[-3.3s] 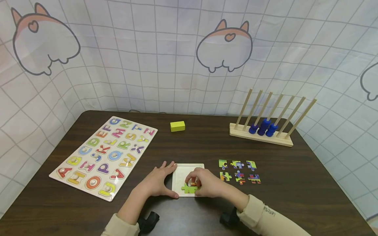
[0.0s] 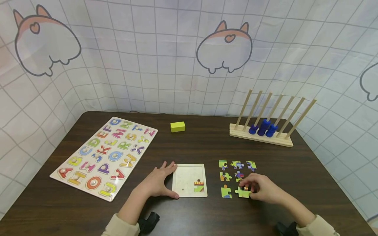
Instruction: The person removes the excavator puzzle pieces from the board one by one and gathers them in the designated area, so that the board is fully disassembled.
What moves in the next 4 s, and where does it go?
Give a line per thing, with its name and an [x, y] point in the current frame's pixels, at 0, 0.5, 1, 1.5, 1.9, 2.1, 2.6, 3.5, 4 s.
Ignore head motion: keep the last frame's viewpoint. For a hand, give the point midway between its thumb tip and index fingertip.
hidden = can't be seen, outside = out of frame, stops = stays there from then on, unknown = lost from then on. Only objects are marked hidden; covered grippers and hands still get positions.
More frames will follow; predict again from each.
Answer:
right hand: [242, 188] [242, 188] [241, 188] [237, 186] [225, 183] [218, 182] [205, 183] [198, 183] [197, 184]

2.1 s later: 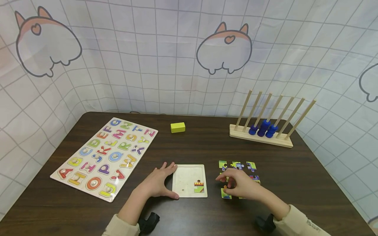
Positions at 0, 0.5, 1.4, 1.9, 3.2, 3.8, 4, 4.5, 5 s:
green and orange jigsaw corner piece: [199, 187] [199, 187] [199, 187] [199, 187] [198, 187] [200, 187] [202, 187] [214, 185] [230, 187]
right hand: [218, 183] [205, 184] [198, 184] [198, 184] [198, 182] [200, 179] [202, 179] [214, 178] [229, 179]

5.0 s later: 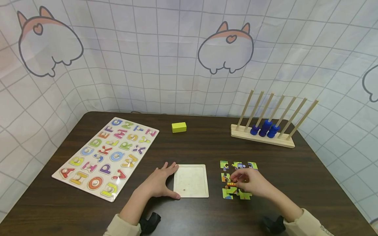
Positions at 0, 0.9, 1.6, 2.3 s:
green and orange jigsaw corner piece: [232, 187] [259, 192] [261, 193] hidden
right hand: [231, 180] [256, 185] [257, 186] unknown

